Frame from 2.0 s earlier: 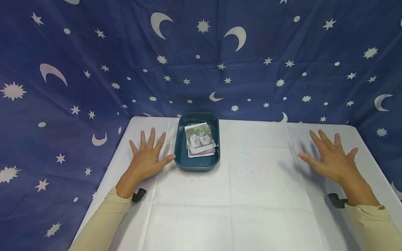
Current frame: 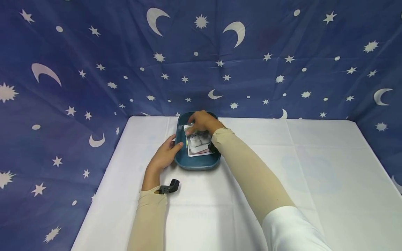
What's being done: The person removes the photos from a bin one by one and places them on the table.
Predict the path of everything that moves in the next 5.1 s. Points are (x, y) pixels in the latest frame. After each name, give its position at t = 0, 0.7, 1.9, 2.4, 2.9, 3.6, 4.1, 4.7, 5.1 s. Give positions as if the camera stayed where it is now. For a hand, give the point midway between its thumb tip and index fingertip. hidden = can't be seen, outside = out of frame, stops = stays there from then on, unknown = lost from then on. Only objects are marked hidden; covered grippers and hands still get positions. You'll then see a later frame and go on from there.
photo of two hamsters: (199, 139) (199, 140) (198, 151) (196, 149) (196, 144) (233, 117) (233, 129) stops
right hand: (187, 129) (190, 133) (195, 142) (194, 142) (192, 134) (231, 106) (232, 117) (232, 120) (232, 117)

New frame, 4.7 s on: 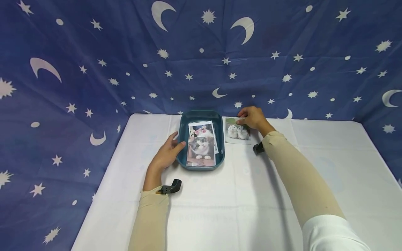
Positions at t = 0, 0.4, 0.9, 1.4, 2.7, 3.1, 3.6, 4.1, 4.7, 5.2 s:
photo of gray and white kitten: (201, 151) (201, 151) (201, 151) (201, 151) (201, 151) (201, 150) (219, 134) (244, 150) (238, 159) (236, 160)
right hand: (236, 120) (236, 116) (210, 116) (190, 130) (192, 138) (194, 137) (221, 119) (248, 136) (241, 147) (242, 145)

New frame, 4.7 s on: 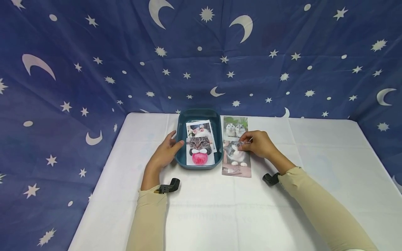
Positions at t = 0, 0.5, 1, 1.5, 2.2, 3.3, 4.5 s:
photo of tabby cat with pink ball: (200, 151) (200, 151) (200, 151) (200, 151) (199, 151) (200, 145) (266, 162)
right hand: (239, 146) (241, 144) (230, 127) (192, 126) (189, 137) (196, 130) (266, 148)

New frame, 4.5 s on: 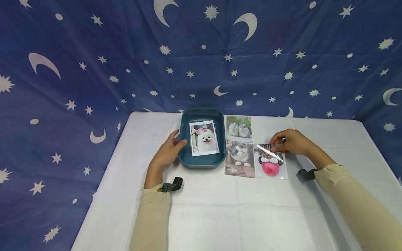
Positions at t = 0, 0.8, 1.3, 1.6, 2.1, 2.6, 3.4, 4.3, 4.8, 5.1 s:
photo of white fluffy dog: (204, 138) (204, 138) (204, 138) (204, 138) (199, 141) (200, 146) (226, 126) (267, 125) (264, 127) (264, 127)
right hand: (270, 148) (264, 139) (211, 117) (192, 121) (190, 127) (192, 133) (220, 108) (264, 110) (262, 114) (262, 113)

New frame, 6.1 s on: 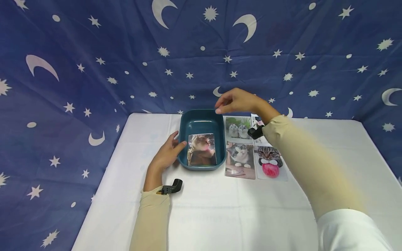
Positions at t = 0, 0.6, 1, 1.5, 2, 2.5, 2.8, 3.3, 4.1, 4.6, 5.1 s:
dark photo of brown animal: (202, 149) (202, 149) (201, 150) (201, 150) (201, 149) (199, 143) (199, 140) (243, 129) (302, 161) stops
right hand: (216, 110) (190, 131) (191, 136) (191, 138) (194, 135) (196, 130) (195, 127) (240, 112) (294, 146) (291, 147) (265, 127)

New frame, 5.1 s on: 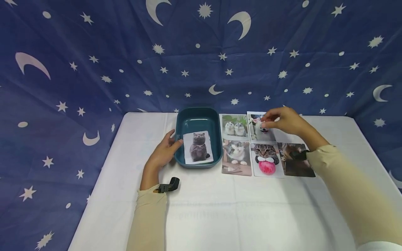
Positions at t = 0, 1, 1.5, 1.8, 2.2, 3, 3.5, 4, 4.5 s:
photo of gray cat on white background: (198, 147) (196, 147) (196, 147) (197, 148) (210, 135) (289, 122) (288, 126) (288, 128) hidden
right hand: (260, 125) (188, 132) (187, 136) (187, 137) (206, 120) (286, 108) (284, 113) (281, 101) (215, 102)

